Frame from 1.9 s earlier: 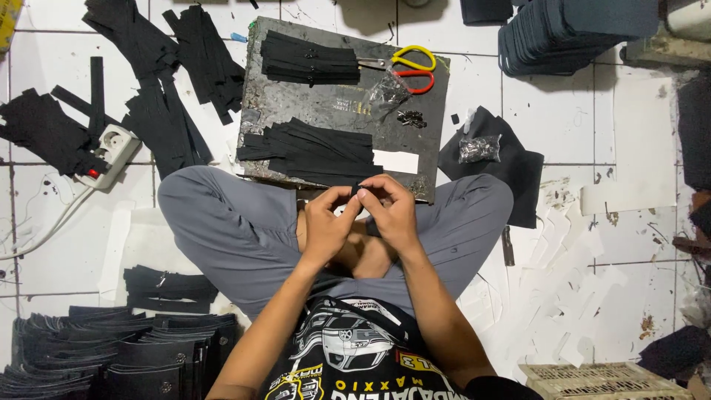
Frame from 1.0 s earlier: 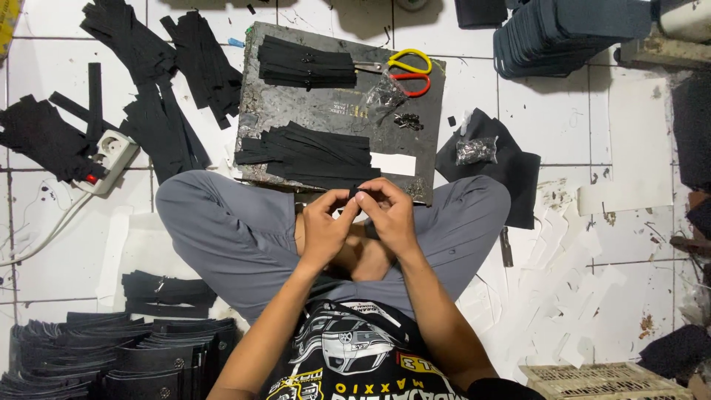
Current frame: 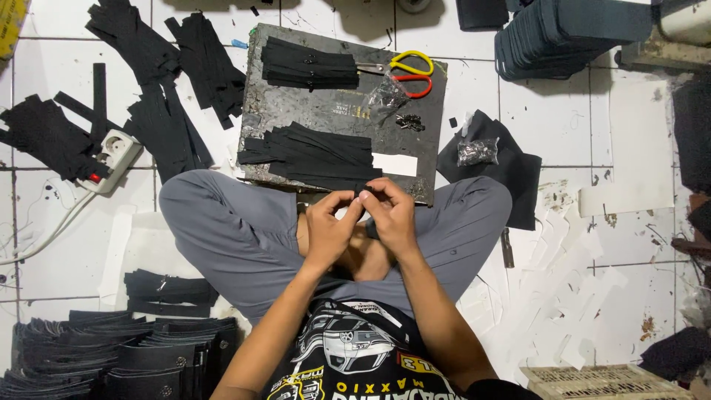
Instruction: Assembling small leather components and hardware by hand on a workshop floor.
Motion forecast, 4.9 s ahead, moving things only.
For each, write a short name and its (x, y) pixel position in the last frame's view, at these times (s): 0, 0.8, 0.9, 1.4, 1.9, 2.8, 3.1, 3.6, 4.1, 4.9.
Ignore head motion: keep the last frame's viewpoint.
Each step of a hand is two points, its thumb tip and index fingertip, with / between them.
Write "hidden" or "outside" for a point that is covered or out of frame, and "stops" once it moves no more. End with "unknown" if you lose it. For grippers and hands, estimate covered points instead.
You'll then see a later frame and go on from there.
black zipper strip: (359, 190) (353, 199) (356, 202) (356, 199) (347, 188) (345, 190) (345, 190) (348, 192) (347, 192) (337, 190)
small metal zipper slider: hidden (352, 193) (350, 189) (350, 191) hidden hidden hidden hidden hidden (334, 192)
left hand: (361, 202)/(362, 199) (343, 185)/(347, 184) (337, 182)/(340, 180) (341, 185)/(341, 180) (335, 180)/(335, 178) (334, 183)/(335, 182) (342, 186)/(338, 181) (343, 191)/(342, 186) (339, 192)/(335, 186) (318, 185)/(316, 184)
right hand: (363, 197)/(364, 195) (354, 201)/(351, 196) (358, 202)/(356, 184) (359, 199)/(357, 176) (357, 201)/(354, 198) (356, 199)/(352, 194) (360, 200)/(355, 184) (355, 201)/(354, 197) (351, 201)/(349, 198) (358, 197)/(356, 180)

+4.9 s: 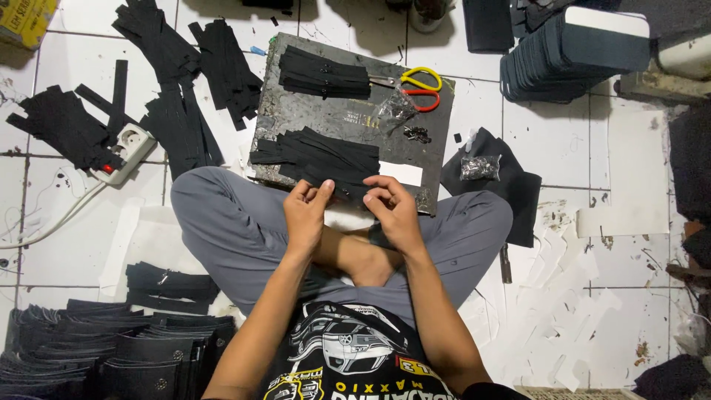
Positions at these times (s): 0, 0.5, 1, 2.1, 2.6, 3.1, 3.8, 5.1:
black zipper strip: (347, 191) (348, 188) (350, 90) hidden hidden hidden hidden hidden
black zipper strip: hidden hidden hidden (363, 161) (357, 172) (364, 189) (362, 198) (366, 196)
small metal zipper slider: (343, 192) (345, 185) (348, 90) hidden hidden hidden hidden hidden
left hand: (328, 185)/(326, 184) (312, 177)/(310, 179) (317, 90)/(311, 89) (337, 186)/(343, 180) (345, 178)/(354, 180) (359, 197)/(359, 189) (360, 199)/(360, 196) (366, 207)/(364, 202)
right hand: (368, 198)/(366, 182) (386, 181)/(391, 167) (395, 94)/(400, 81) (361, 160)/(359, 146) (360, 182)/(363, 160) (370, 205)/(373, 181) (366, 202)/(367, 191) (374, 202)/(376, 192)

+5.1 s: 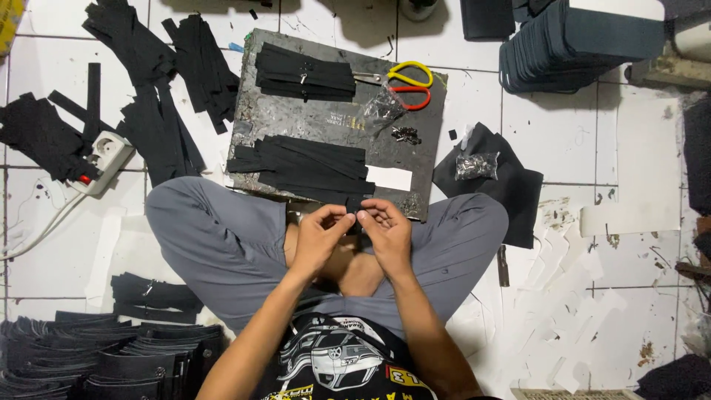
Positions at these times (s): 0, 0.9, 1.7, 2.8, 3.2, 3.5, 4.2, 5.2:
black zipper strip: (353, 209) (359, 212) (353, 211) (346, 214) (345, 214) (345, 213) (348, 215) (339, 224)
small metal zipper slider: hidden hidden (360, 206) (362, 213) (363, 213) (364, 212) (361, 215) (354, 222)
right hand: (361, 215)/(363, 205) (414, 148)/(419, 137) (360, 210)/(366, 205) (366, 217)/(362, 208) (369, 215)/(365, 206) (363, 217)/(366, 201) (365, 217)/(363, 209) (358, 227)/(360, 221)

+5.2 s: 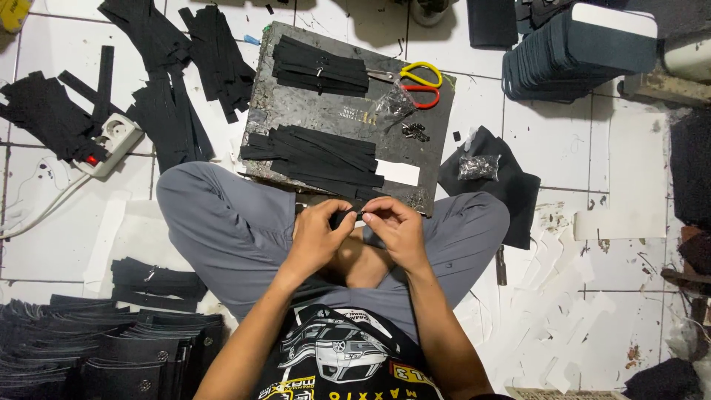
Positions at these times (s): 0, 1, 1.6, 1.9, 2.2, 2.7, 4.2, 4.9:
black zipper strip: (347, 214) (351, 212) (355, 214) (353, 217) (354, 219) (357, 207) stops

